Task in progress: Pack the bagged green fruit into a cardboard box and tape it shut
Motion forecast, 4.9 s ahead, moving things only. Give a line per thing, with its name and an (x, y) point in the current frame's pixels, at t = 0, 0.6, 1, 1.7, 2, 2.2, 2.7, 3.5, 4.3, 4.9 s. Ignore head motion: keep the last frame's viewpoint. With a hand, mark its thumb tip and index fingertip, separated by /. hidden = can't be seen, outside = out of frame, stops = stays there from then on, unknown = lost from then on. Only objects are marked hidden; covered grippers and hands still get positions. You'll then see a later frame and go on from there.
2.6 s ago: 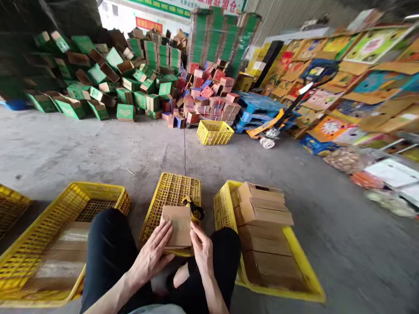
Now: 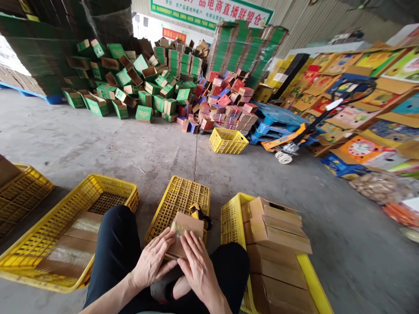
left hand: (176, 261)/(179, 239) (177, 258)/(184, 239) (177, 258)/(183, 241) (183, 260)/(190, 241) (178, 250)/(186, 234) (176, 245)/(183, 229) (175, 240)/(181, 225) (169, 252)/(175, 236) (173, 247)/(178, 232) (182, 246)/(185, 227)
right hand: (183, 255)/(179, 235) (184, 258)/(178, 244) (193, 258)/(194, 238) (187, 252)/(187, 232) (176, 243)/(182, 223) (175, 249)/(184, 227) (183, 253)/(187, 232) (180, 248)/(175, 234) (179, 248)/(182, 229) (177, 252)/(178, 235)

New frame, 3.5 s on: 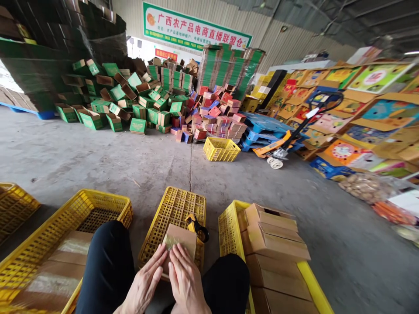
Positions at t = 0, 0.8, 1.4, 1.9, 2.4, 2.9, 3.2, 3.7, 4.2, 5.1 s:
left hand: (162, 268)/(168, 250) (166, 263)/(172, 246) (176, 261)/(179, 239) (172, 266)/(175, 240) (166, 269)/(172, 252) (165, 275)/(171, 254) (163, 278)/(171, 256) (162, 280)/(169, 256) (153, 275)/(163, 253) (163, 268)/(169, 243)
right hand: (173, 263)/(168, 248) (172, 264)/(175, 242) (171, 268)/(171, 249) (183, 278)/(185, 258) (180, 276)/(179, 256) (171, 249)/(170, 233) (163, 254)/(164, 234) (165, 252)/(161, 239) (163, 261)/(162, 246) (173, 274)/(167, 262)

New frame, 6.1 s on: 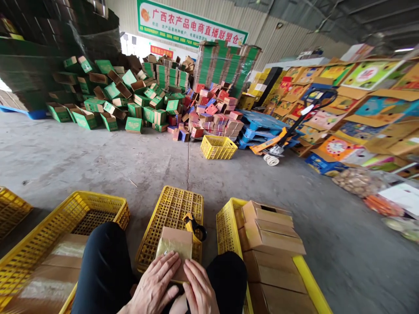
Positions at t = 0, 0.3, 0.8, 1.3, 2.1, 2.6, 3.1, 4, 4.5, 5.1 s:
small brown cardboard box: (174, 251) (174, 251) (173, 250) (172, 250) (170, 252) (153, 252) (171, 254) stops
left hand: (177, 289)/(182, 260) (178, 288)/(182, 260) (179, 285)/(181, 262) (174, 271)/(181, 255) (174, 264)/(177, 240) (146, 250)/(139, 228) (144, 245)/(145, 229) (161, 280)/(163, 257) (150, 271)/(150, 251) (155, 269)/(162, 255)
right hand: (187, 283)/(183, 264) (183, 268)/(180, 249) (168, 259)/(168, 240) (173, 256)/(175, 236) (178, 266)/(187, 245) unknown

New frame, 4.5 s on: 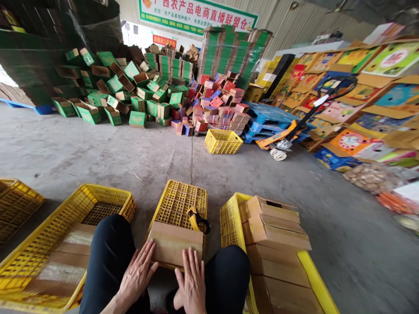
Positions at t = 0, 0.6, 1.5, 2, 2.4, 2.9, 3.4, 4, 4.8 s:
left hand: (155, 261)/(155, 243) (160, 259)/(167, 247) (155, 258)/(166, 244) (156, 251)/(164, 239) (168, 250)/(176, 237) (168, 249)/(172, 234) unknown
right hand: (177, 269)/(183, 250) (172, 263)/(176, 246) (180, 263)/(180, 248) (187, 262)/(191, 247) (176, 250)/(175, 236) (182, 250)/(183, 236) (185, 250)/(194, 236) (160, 247)/(163, 231) (158, 259)/(155, 243)

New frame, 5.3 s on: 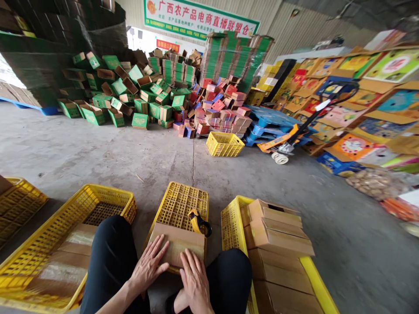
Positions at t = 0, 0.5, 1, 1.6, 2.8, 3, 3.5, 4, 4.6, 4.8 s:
left hand: (167, 265)/(169, 241) (173, 261)/(173, 241) (172, 258)/(172, 238) (161, 250)/(162, 235) (162, 252)/(161, 234) (168, 255)/(164, 235) (171, 258)/(169, 237) (173, 256)/(169, 236) (174, 261)/(175, 240) (175, 262)/(174, 239)
right hand: (184, 268)/(181, 252) (182, 269)/(187, 252) (182, 264)/(185, 247) (173, 256)/(180, 241) (167, 269)/(164, 253) (173, 264)/(170, 248) (170, 246)/(169, 232) (175, 266)/(172, 251) (180, 254)/(178, 240) (189, 249)/(193, 235)

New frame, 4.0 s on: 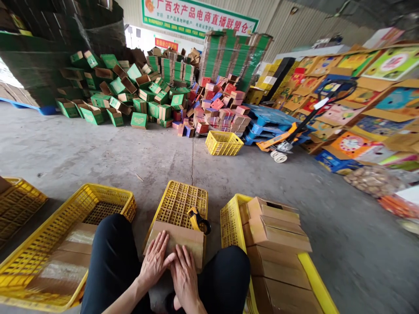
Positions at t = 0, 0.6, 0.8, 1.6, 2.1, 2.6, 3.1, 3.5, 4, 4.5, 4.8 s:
left hand: (172, 254)/(168, 234) (173, 258)/(174, 238) (174, 259)/(173, 237) (171, 248)/(170, 230) (176, 251)/(174, 232) (191, 264)/(189, 240) (189, 261)/(188, 239) (187, 261)/(188, 240) (164, 255)/(162, 237) (163, 252)/(161, 234) (159, 244)/(159, 228)
right hand: (174, 263)/(172, 248) (179, 252)/(178, 238) (189, 246)/(192, 232) (193, 268)/(200, 252) (195, 245)/(200, 229) (200, 262)/(195, 247) (192, 273)/(196, 257) (189, 250)/(194, 236) (188, 249)/(198, 235) (177, 265)/(188, 249) (167, 263)/(177, 246)

